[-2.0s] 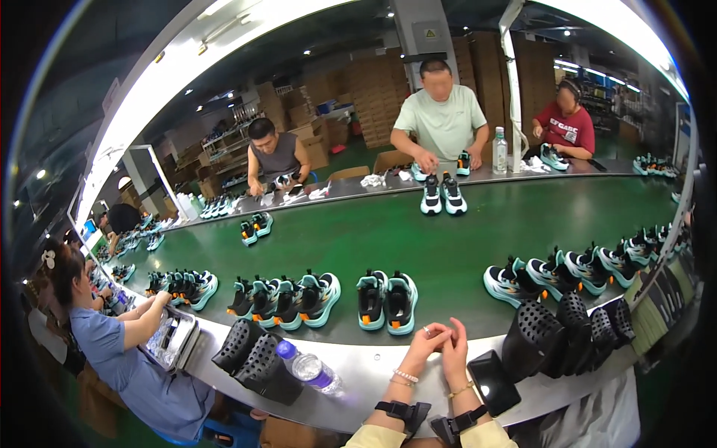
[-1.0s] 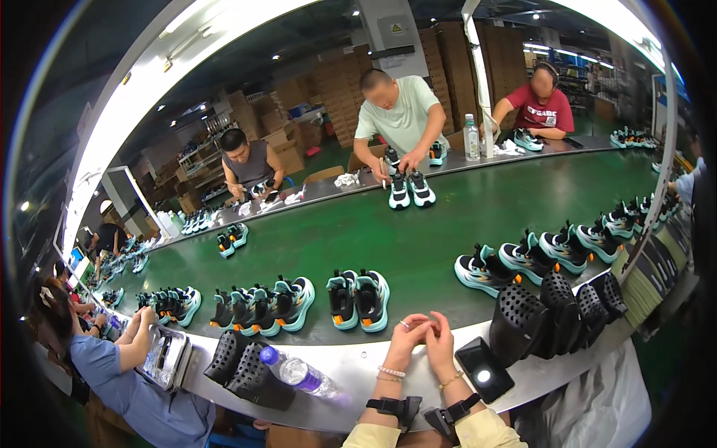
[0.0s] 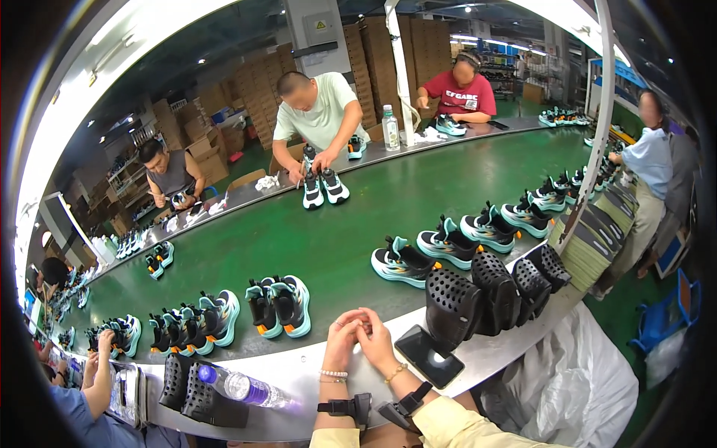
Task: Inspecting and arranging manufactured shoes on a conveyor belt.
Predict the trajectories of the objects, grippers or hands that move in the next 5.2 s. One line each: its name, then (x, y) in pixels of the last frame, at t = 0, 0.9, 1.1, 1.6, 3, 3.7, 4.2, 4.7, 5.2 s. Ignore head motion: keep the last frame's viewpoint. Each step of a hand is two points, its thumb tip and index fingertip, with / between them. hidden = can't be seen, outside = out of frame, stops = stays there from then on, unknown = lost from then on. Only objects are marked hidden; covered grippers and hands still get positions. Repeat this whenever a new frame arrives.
black and mint sneaker: (403, 264) (403, 264) (403, 264) (403, 264) (394, 271) (385, 282) (389, 287) (377, 294) (380, 289)
black perforated shoe insert: hidden hidden hidden hidden (531, 269) (546, 255) (394, 279) (376, 286) (377, 280)
left hand: (358, 321)/(361, 312) (395, 399)/(393, 381) (406, 417)/(403, 401) (425, 423)/(429, 405) (418, 287)/(416, 285) (383, 265)/(364, 249) (380, 261)/(373, 262) (363, 265)/(361, 276) (364, 266)/(360, 265)
right hand: (358, 325)/(362, 309) (369, 389)/(391, 359) (381, 405)/(402, 381) (418, 406)/(437, 385) (534, 279)/(551, 280) (548, 262)/(567, 266) (393, 276)/(420, 272) (372, 277)/(399, 279) (373, 279)/(391, 275)

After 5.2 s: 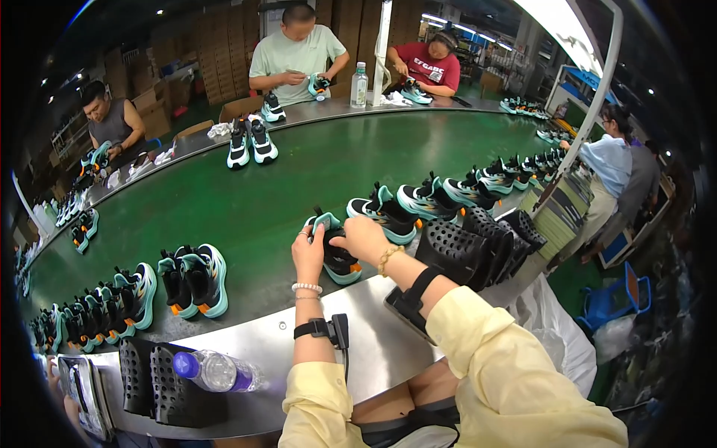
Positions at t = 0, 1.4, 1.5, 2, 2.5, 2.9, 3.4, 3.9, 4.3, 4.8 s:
black and mint sneaker: (337, 253) (332, 246) (327, 255) (337, 249) (353, 239) (353, 239) (321, 249) (322, 244) (323, 244) (317, 248)
left hand: (319, 224)/(313, 224) (314, 225)/(310, 228) (302, 228)/(295, 231) (375, 220)/(378, 187) (373, 247)/(384, 203) (333, 242)/(359, 239) (335, 264)/(322, 259) (324, 243)/(311, 220) (328, 244)/(304, 222) (318, 250)/(304, 230)
right hand: (332, 241)/(352, 236) (344, 275)/(351, 264) (376, 305)/(378, 289) (489, 318)/(484, 315) (480, 315)/(475, 314) (521, 284)/(519, 281) (548, 233)/(552, 227) (532, 244)/(547, 230) stops

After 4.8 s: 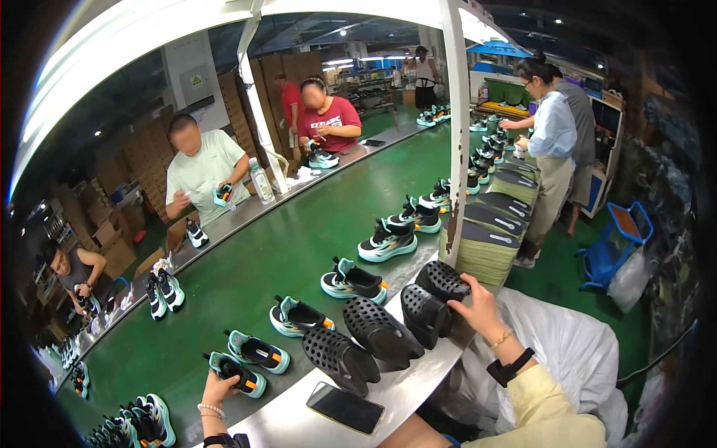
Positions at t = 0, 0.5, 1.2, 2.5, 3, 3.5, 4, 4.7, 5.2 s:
black and mint sneaker: (236, 375) (230, 377) (175, 410) stops
black and mint sneaker: (258, 352) (258, 352) (243, 364) (226, 366) (219, 368) (218, 371) (204, 389) stops
black and mint sneaker: (299, 318) (299, 318) (299, 318) (299, 318) (299, 318) (299, 318) (299, 318) (256, 362) (262, 367)
black perforated shoe insert: (444, 280) (442, 279) (498, 270) hidden hidden hidden hidden hidden hidden
black perforated shoe insert: hidden hidden hidden (436, 287) (436, 287) (436, 287) (436, 281) (420, 285) (242, 364)
left hand: (237, 377)/(223, 361) (228, 380)/(215, 367) (260, 374)/(238, 354) (251, 397)/(244, 391) (248, 398)/(239, 391) (242, 403)/(231, 393) (269, 377)/(259, 361) (256, 363)/(247, 357) (241, 346)/(240, 347)
right hand: (450, 303)/(465, 275) (451, 302)/(464, 276) (499, 315)/(504, 285) (237, 367)/(239, 367) (230, 372)/(231, 370) (223, 392)/(224, 388) (430, 298)/(451, 290) (422, 302)/(455, 294) (237, 375)/(252, 359)

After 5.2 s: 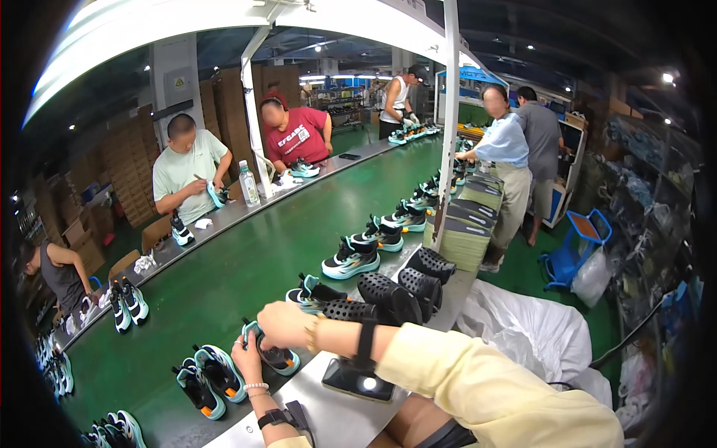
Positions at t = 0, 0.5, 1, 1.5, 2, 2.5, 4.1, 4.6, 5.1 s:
black and mint sneaker: (272, 352) (270, 359) (256, 354) (250, 359) (261, 360) (253, 363) (220, 376) stops
black and mint sneaker: (314, 296) (314, 296) (314, 296) (314, 296) (314, 296) (314, 296) (273, 345) (265, 348) (256, 346)
black perforated shoe insert: (432, 262) (432, 262) (432, 262) (432, 262) (432, 262) (432, 262) (390, 273) (270, 345) (271, 357)
left hand: (250, 332)/(246, 335) (244, 337)/(244, 342) (241, 340)/(244, 344) (237, 344)/(246, 354) (263, 358)/(248, 348) (257, 368)/(240, 356) (298, 357)/(284, 354) (293, 368)/(278, 357) (286, 367)/(273, 361)
right hand: (265, 348)/(279, 331) (256, 348)/(263, 338) (252, 356)/(262, 356) (250, 352)/(255, 355) (375, 361)/(376, 354) (462, 255)/(465, 245) (426, 283)/(427, 264) (267, 346)/(280, 338) (268, 350)/(270, 347)

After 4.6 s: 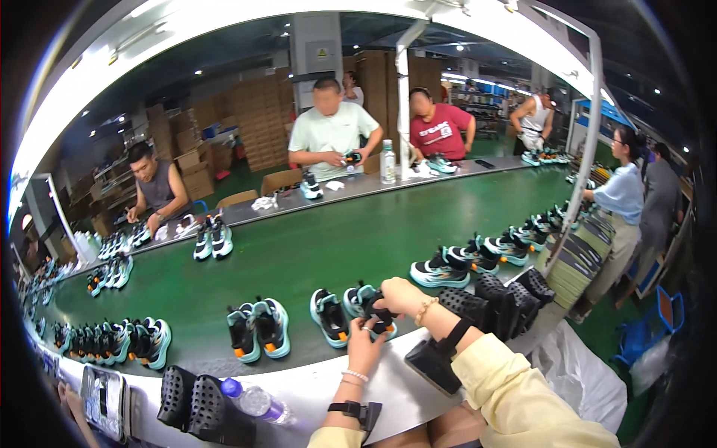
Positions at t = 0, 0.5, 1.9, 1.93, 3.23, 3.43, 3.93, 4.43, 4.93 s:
black and mint sneaker: (367, 309) (356, 305) (340, 308) (338, 309) (324, 313) stops
black and mint sneaker: (439, 270) (439, 270) (439, 270) (439, 270) (417, 274) (414, 274) (382, 299) (380, 302) (366, 305)
black perforated shoe insert: (378, 307) (367, 318) hidden hidden hidden hidden hidden hidden hidden
black perforated shoe insert: hidden hidden hidden hidden (520, 291) (519, 291) (522, 286) (412, 293) (373, 298)
left hand: (386, 334)/(377, 320) (380, 331)/(371, 322) (348, 332)/(337, 318) (342, 332)/(330, 318) (430, 285)/(428, 267) (431, 294)/(433, 275) (398, 315)/(387, 313) (382, 319)/(371, 305) (353, 305)/(348, 298)
right hand: (377, 306)/(391, 303) (369, 311)/(372, 309) (376, 328)/(376, 319) (391, 335)/(389, 324) (524, 302)/(537, 298) (526, 303)/(538, 298) (530, 293)/(542, 289) (417, 296)/(439, 288) (370, 293)/(386, 293)

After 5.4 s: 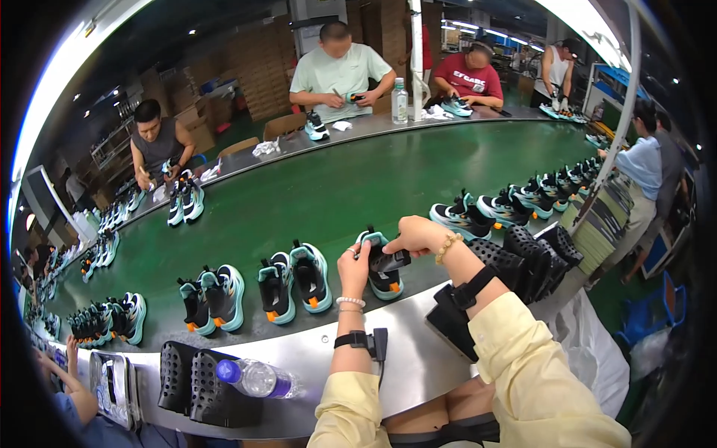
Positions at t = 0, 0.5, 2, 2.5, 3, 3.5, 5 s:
black and mint sneaker: (381, 267) (361, 256) (351, 272) (340, 264) stops
black and mint sneaker: (460, 218) (460, 218) (460, 218) (460, 218) (456, 225) (405, 257) (372, 253)
black perforated shoe insert: hidden hidden (574, 241) (564, 245) (570, 244) (590, 236) (382, 274)
left hand: (366, 241)/(361, 242) (355, 246)/(352, 249) (362, 272)/(348, 244) (348, 266)/(336, 237) (452, 242)/(460, 231) (413, 282)/(401, 272) (390, 292)/(384, 277)
right hand: (387, 252)/(412, 253) (366, 263)/(371, 269) (593, 239)/(597, 234) (561, 264)/(577, 247) (568, 263)/(581, 249) (583, 255)/(596, 242) (383, 260)/(384, 256)

